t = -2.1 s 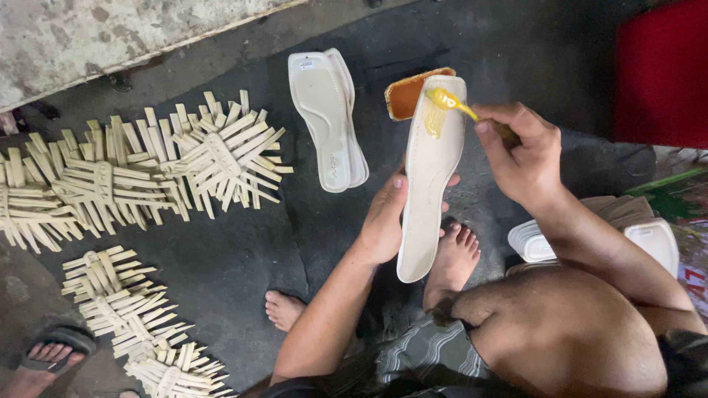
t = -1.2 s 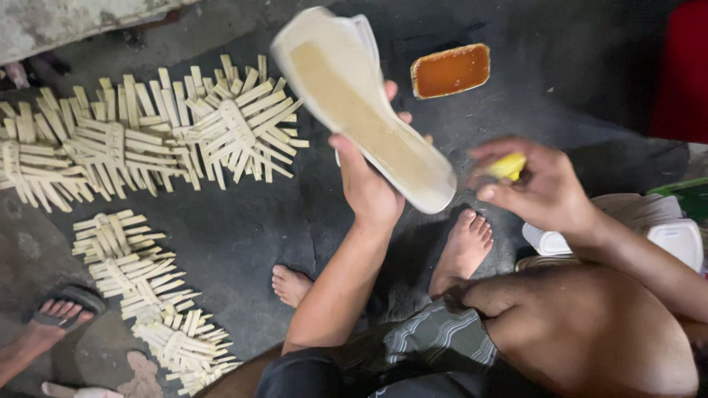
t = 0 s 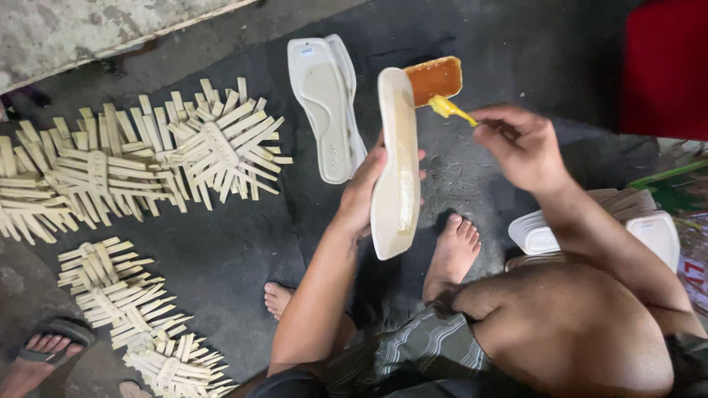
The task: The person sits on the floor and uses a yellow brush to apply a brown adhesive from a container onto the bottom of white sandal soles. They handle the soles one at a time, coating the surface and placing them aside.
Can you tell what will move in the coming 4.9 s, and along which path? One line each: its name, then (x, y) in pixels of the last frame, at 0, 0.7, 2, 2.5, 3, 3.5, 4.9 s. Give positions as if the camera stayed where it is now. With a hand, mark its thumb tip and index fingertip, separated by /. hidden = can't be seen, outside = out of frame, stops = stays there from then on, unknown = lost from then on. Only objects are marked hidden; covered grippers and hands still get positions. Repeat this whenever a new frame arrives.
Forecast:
yellow brush: (459, 113) (428, 149) (526, 98) (502, 93) (480, 88) (461, 84) (422, 185)
white sandal sole: (396, 164) (401, 155) (405, 188) hidden hidden hidden hidden
white sandal sole: (322, 108) (322, 108) (322, 108) (337, 99) (337, 106) (370, 138) (389, 133)
left hand: (378, 150)/(395, 123) (382, 149)/(397, 114) (406, 158)/(445, 177) (368, 132)/(328, 110) (362, 132)/(333, 100) (337, 132)/(380, 123) (352, 135)/(400, 119)
right hand: (476, 132)/(473, 116) (450, 161)/(445, 147) (496, 132)/(490, 131) unknown

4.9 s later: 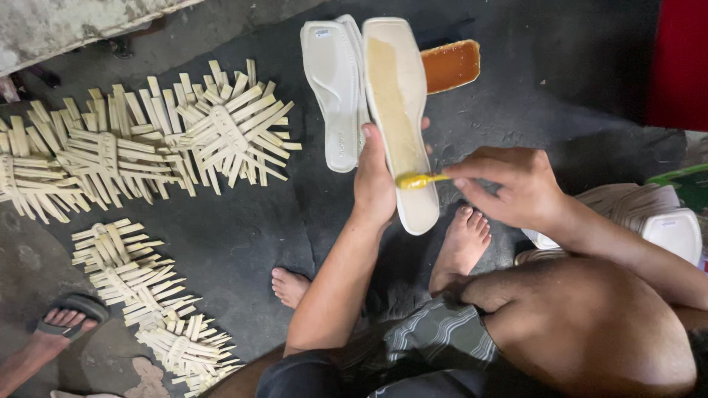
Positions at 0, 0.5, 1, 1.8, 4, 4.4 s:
yellow brush: (431, 178) (560, 85) (466, 69) (475, 76) hidden outside
white sandal sole: (399, 124) (372, 148) (397, 142) (439, 150) hidden hidden
white sandal sole: (333, 94) (333, 94) (333, 94) (333, 94) (341, 82) (332, 75)
left hand: (361, 126)/(411, 110) (390, 157)/(426, 125) (372, 126)/(405, 125) (414, 146)/(436, 120) (369, 115)/(329, 88) (363, 114)/(322, 75)
right hand: (459, 180)/(450, 171) (500, 130)/(494, 110) (492, 78)/(478, 62) (489, 100)/(486, 81) unknown

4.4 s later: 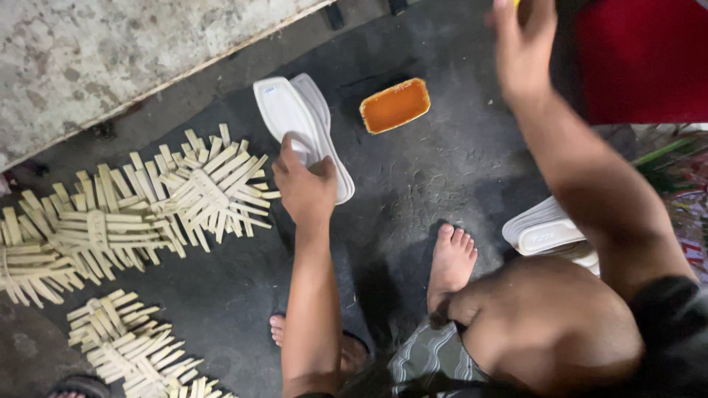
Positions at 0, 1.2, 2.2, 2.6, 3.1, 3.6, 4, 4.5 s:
yellow brush: (515, 3) (409, 111) (449, 170) (441, 101) (422, 111) (406, 131) (398, 158) (389, 217)
white sandal sole: (295, 133) (374, 179) (277, 166) (353, 210) (336, 185) (360, 194) (350, 189) (319, 184)
left hand: (329, 161)/(287, 134) (360, 179)/(401, 174) (293, 186)/(312, 142) (348, 184)/(395, 182) (331, 173)/(344, 154) (367, 183)/(388, 155) (359, 177)/(371, 147) (328, 170)/(336, 138)
right hand: outside (429, 131)/(423, 116) (416, 197)/(408, 177) (431, 130)/(426, 114) (450, 119)/(438, 111) (426, 144)/(419, 130) (423, 163)/(415, 152) (413, 214)/(401, 207)

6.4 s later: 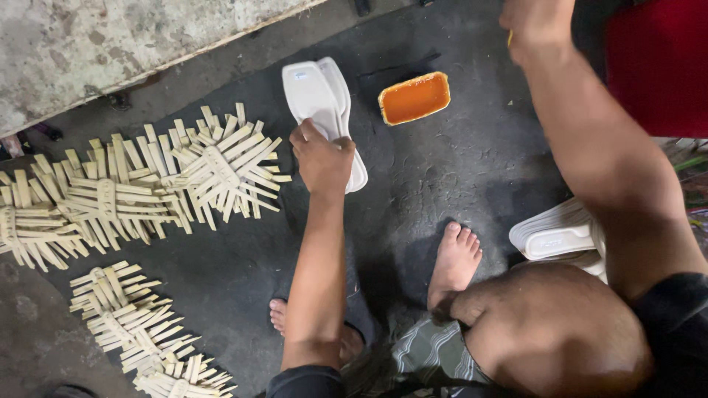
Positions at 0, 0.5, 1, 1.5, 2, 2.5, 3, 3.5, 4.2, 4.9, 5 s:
yellow brush: (510, 39) (434, 99) (469, 118) (435, 114) (414, 186) (503, 119) (434, 97) (443, 127) (424, 156) (415, 192) (414, 159)
white sandal sole: (319, 119) (362, 160) (381, 160) (412, 176) (385, 155) (332, 161) (374, 178) (381, 170) (396, 167) (374, 159) (381, 159)
left hand: (344, 141)/(305, 122) (335, 152)/(357, 130) (351, 157)/(390, 145) (380, 173)/(418, 152) (352, 163)/(384, 133) (345, 197)/(352, 143) (362, 165)/(386, 147) (365, 160)/(374, 129) (378, 162)/(385, 125) (353, 152)/(354, 115) (359, 153)/(363, 117)
right hand: outside (459, 107)/(450, 97) (486, 145)/(477, 130) (458, 129)/(452, 117) (442, 186)/(429, 178) (459, 164)/(454, 145) (458, 108)/(450, 93) (465, 140)/(455, 128) (447, 164)/(438, 152) (434, 190)/(422, 179) (434, 177)/(426, 166)

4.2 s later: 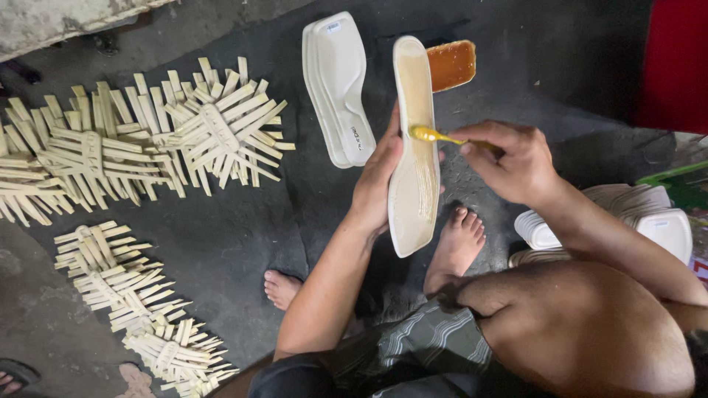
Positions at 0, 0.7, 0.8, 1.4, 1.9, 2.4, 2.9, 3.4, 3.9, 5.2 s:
yellow brush: (441, 136) (429, 174) (431, 139) (489, 93) outside outside (458, 66) (550, 74) (468, 77) (502, 131)
white sandal sole: (414, 146) (391, 135) (398, 135) (387, 186) outside hidden hidden hidden hidden hidden
white sandal sole: (341, 87) (341, 87) (341, 87) (341, 87) (346, 80) (341, 75) (335, 77) (377, 125) (432, 155) (333, 121)
left hand: (395, 139)/(402, 99) (369, 125)/(371, 84) (374, 127)/(380, 88) (379, 162)/(419, 168) (365, 104)/(317, 79) (358, 103)/(312, 77) (357, 101)/(323, 64) (353, 115)/(393, 103) (405, 148)/(443, 139) (336, 166)/(336, 98)
right hand: (465, 146)/(457, 133) (449, 173)/(438, 161) (451, 160)/(444, 147) (483, 125)/(475, 113) outside outside (488, 81)/(478, 67) (556, 106)/(559, 87) (489, 99)/(488, 81) (461, 167)/(454, 141)

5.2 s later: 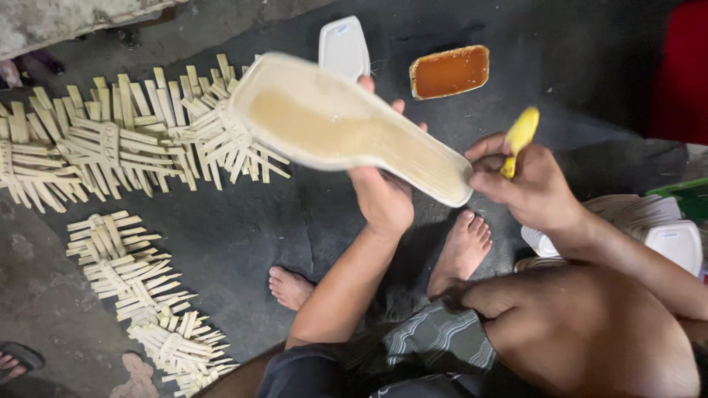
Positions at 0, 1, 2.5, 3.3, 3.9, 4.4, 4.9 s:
yellow brush: (517, 144) (493, 117) (443, 154) outside (437, 0) (453, 58) (453, 96)
white sandal sole: (352, 127) (399, 124) (423, 132) outside outside outside hidden
white sandal sole: (344, 50) (344, 50) (344, 50) (344, 50) (324, 89) (326, 40) (312, 64)
left hand: (353, 171)/(355, 105) (371, 127)/(396, 106) (384, 134)/(424, 115) (249, 79)/(261, 86) (362, 103)/(331, 66) (360, 83)/(323, 18) (310, 77)/(354, 82)
right hand: (474, 177)/(468, 151) (522, 131)/(512, 118) (466, 165)/(458, 148) (447, 20)/(443, 15) (413, 51)/(435, 29) (471, 77)/(467, 59) (470, 118)/(469, 97)

